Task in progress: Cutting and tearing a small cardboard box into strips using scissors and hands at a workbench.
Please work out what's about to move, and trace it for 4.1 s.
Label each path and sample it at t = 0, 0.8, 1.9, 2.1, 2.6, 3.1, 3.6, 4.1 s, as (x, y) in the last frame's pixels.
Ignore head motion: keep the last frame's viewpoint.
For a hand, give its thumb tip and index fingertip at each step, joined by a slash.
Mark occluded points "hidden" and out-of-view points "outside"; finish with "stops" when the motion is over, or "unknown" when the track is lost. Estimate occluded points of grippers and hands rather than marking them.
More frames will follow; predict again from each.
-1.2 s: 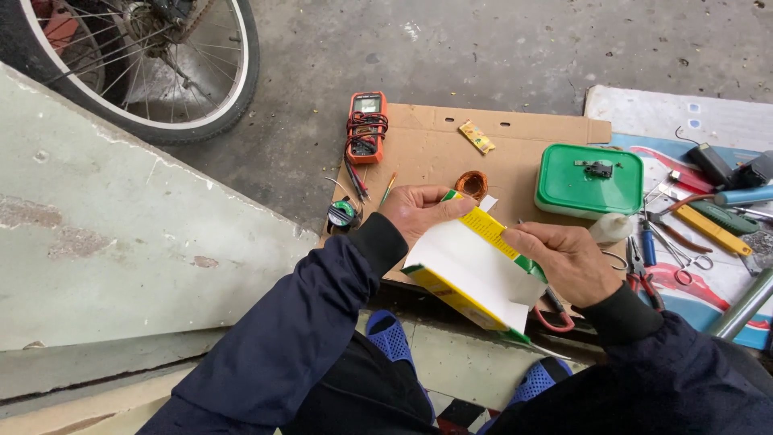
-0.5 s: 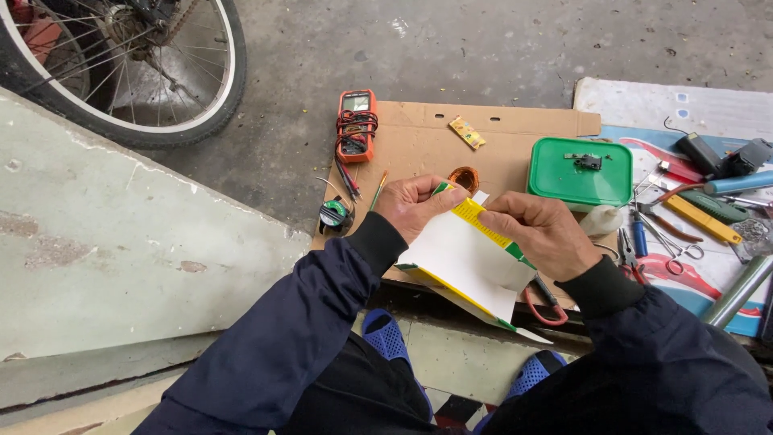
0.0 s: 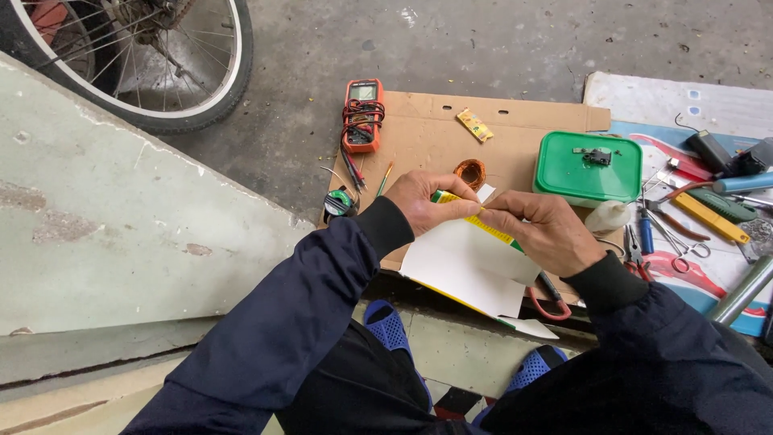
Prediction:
yellow and green cardboard box: (471, 263) (477, 258) (482, 254) (484, 253) (488, 239) (493, 237) (503, 253) (496, 182)
left hand: (473, 211)/(475, 203) (471, 211)/(471, 206) (448, 208)/(445, 202) (443, 202)/(436, 204) (433, 197)/(435, 194) (433, 199)/(434, 194) (468, 226)/(466, 222) (486, 187)/(497, 176)
right hand: (488, 217)/(480, 224) (497, 214)/(493, 223) (510, 208)/(513, 216) (524, 206)/(524, 215) (542, 199)/(532, 194) (542, 200)/(534, 190) (522, 209)/(516, 184) (551, 202)/(537, 220)

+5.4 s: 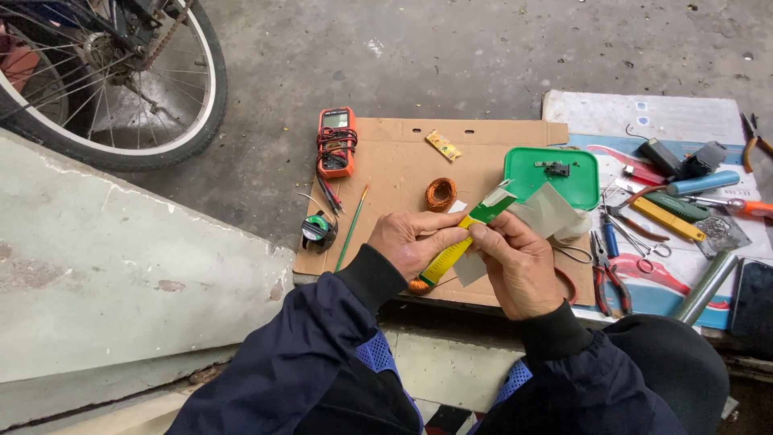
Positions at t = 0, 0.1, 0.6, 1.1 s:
yellow and green cardboard box: (486, 234) (484, 234) (471, 234) (440, 199)
left hand: (460, 236)/(462, 214) (458, 237)/(459, 217) (447, 233)/(444, 219) (413, 214)/(406, 202)
right hand: (475, 230)/(473, 213) (471, 230)/(471, 214) (457, 222)/(462, 220) (442, 273)/(444, 268)

